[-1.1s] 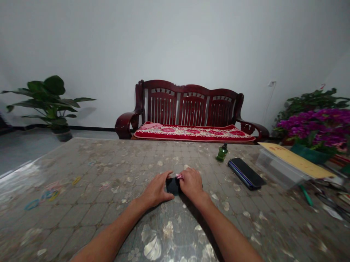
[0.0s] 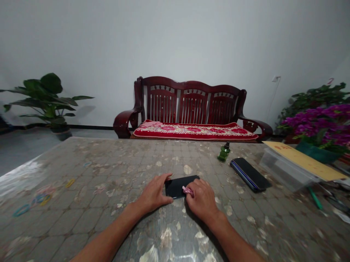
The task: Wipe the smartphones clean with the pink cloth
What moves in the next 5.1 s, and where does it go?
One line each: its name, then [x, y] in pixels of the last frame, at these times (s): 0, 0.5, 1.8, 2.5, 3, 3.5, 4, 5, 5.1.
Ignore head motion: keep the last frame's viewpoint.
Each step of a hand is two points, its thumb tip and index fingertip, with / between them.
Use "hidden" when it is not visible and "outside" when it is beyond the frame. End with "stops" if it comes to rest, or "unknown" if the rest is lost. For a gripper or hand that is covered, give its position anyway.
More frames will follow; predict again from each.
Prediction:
iridescent blue smartphone: [181, 186] [180, 186] [180, 186] [181, 179] [184, 176] [184, 169] [178, 164] [178, 169] [178, 169]
small pink cloth: [188, 191] [186, 190] [193, 176] [191, 176] [204, 166] [206, 164] [195, 175] [186, 177] [183, 179]
left hand: [168, 199]/[171, 176] [169, 200]/[172, 175] [170, 198]/[176, 182] [174, 182]/[175, 183] [172, 183]/[173, 182] [173, 166]/[172, 169] [167, 152]/[177, 154] [169, 161]/[180, 157] [169, 161]/[181, 158]
right hand: [191, 191]/[189, 193] [189, 190]/[187, 193] [191, 179]/[191, 184] [191, 175]/[188, 176] [202, 165]/[200, 167] [203, 163]/[201, 164] [195, 176]/[190, 172] [190, 177]/[184, 175] [187, 179]/[181, 178]

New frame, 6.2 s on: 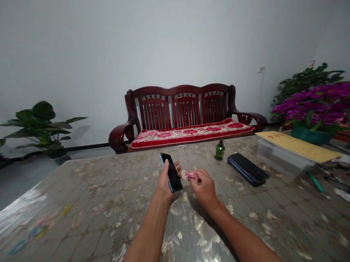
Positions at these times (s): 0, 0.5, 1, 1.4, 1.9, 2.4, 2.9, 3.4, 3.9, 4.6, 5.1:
iridescent blue smartphone: [171, 172] [176, 183] [176, 185] [176, 186] [184, 189] [186, 195] stops
small pink cloth: [191, 175] [204, 167] [200, 169] [200, 169] [200, 170] [193, 175] [190, 174] [187, 174] [187, 173] [178, 176] [180, 182]
left hand: [170, 160]/[176, 162] [188, 186]/[181, 171] [186, 186]/[179, 170] [186, 185]/[179, 172] [187, 186]/[180, 176] [184, 218]/[188, 201] [186, 217]/[189, 206] [187, 217]/[189, 207] [187, 218]/[189, 208] stops
right hand: [191, 177]/[188, 177] [202, 168]/[201, 170] [199, 170]/[199, 173] [198, 170]/[197, 173] [198, 171]/[197, 174] [193, 176]/[191, 176] [191, 175]/[190, 179] [190, 174]/[189, 178] [189, 174]/[188, 178] [182, 174]/[180, 178] [183, 181]/[182, 185]

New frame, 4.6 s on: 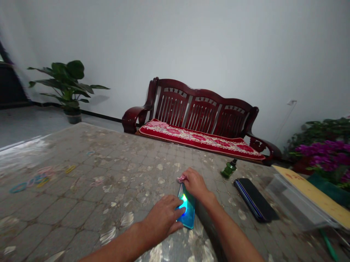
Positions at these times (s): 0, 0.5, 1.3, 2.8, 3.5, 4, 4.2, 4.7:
small pink cloth: [182, 178] [183, 186] [188, 191] [183, 193] [191, 183] [193, 186] [191, 197] [191, 201]
left hand: [183, 228]/[185, 216] [183, 228]/[184, 216] [181, 227]/[184, 214] [185, 225]/[183, 222] [185, 224]/[184, 220] stops
right hand: [185, 178]/[183, 181] [185, 185]/[183, 189] [191, 191]/[190, 195] [186, 194]/[183, 198] [191, 184]/[190, 188] [194, 188]/[192, 192] [193, 197]/[190, 201] [194, 202]/[193, 205]

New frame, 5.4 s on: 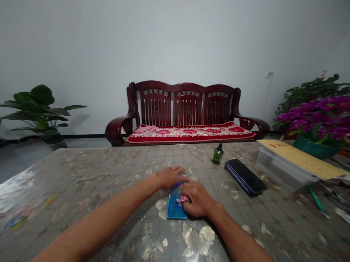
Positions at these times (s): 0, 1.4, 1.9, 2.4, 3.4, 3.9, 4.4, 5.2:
small pink cloth: [183, 199] [186, 183] [185, 185] [184, 186] [180, 194] [180, 195] [179, 198] [194, 179]
left hand: [171, 188]/[187, 181] [171, 207]/[168, 195] [172, 207]/[168, 196] [172, 207]/[168, 195] [172, 207]/[168, 195] [172, 206]/[168, 195] [171, 206]/[168, 195] [168, 203]/[167, 192]
right hand: [186, 202]/[185, 202] [187, 183]/[187, 187] [185, 185]/[186, 189] [185, 186]/[186, 190] [181, 194]/[181, 197] [181, 195]/[182, 198] [181, 198]/[181, 200] [193, 179]/[194, 182]

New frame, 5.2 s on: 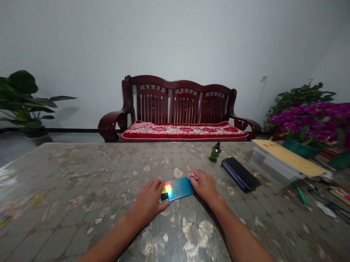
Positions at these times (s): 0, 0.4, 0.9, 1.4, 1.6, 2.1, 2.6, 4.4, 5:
iridescent blue smartphone: [177, 188] [179, 189] [179, 180] [173, 180] [176, 179] [178, 178] [174, 175] [163, 167] [163, 167]
small pink cloth: [192, 176] [192, 174] [198, 169] [178, 179] [192, 171] [197, 169] [195, 171] [175, 172] [173, 175]
left hand: [167, 200]/[166, 188] [166, 200]/[170, 188] [169, 187]/[168, 189] [169, 183]/[168, 187] [169, 183]/[168, 188] [170, 190]/[170, 192] [163, 191]/[168, 169] [159, 159]/[164, 155] [159, 160]/[165, 156]
right hand: [192, 176]/[192, 178] [191, 175]/[191, 177] [195, 169]/[195, 173] [178, 177]/[178, 181] [191, 170]/[191, 175] [194, 169]/[193, 173] [191, 170]/[189, 170] [174, 171]/[168, 171] [174, 173]/[168, 174]

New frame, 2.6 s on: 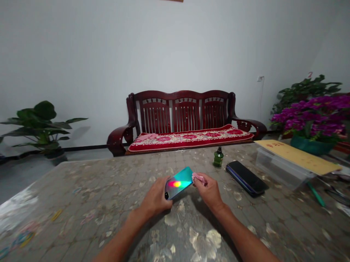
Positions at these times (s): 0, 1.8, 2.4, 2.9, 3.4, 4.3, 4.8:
iridescent blue smartphone: [178, 183] [167, 177] [167, 177] [166, 176] [166, 176] [178, 182] [181, 185]
small pink cloth: [198, 178] [175, 180] [174, 183] [179, 179] [182, 176] [181, 172] [185, 169]
left hand: [169, 201]/[172, 178] [162, 169]/[167, 164] [162, 169]/[167, 165] unknown
right hand: [193, 177]/[192, 177] [174, 179]/[169, 179] [175, 181]/[169, 182] [179, 178]/[174, 180] [180, 177]/[175, 179] [181, 172]/[181, 173] [184, 169]/[184, 171]

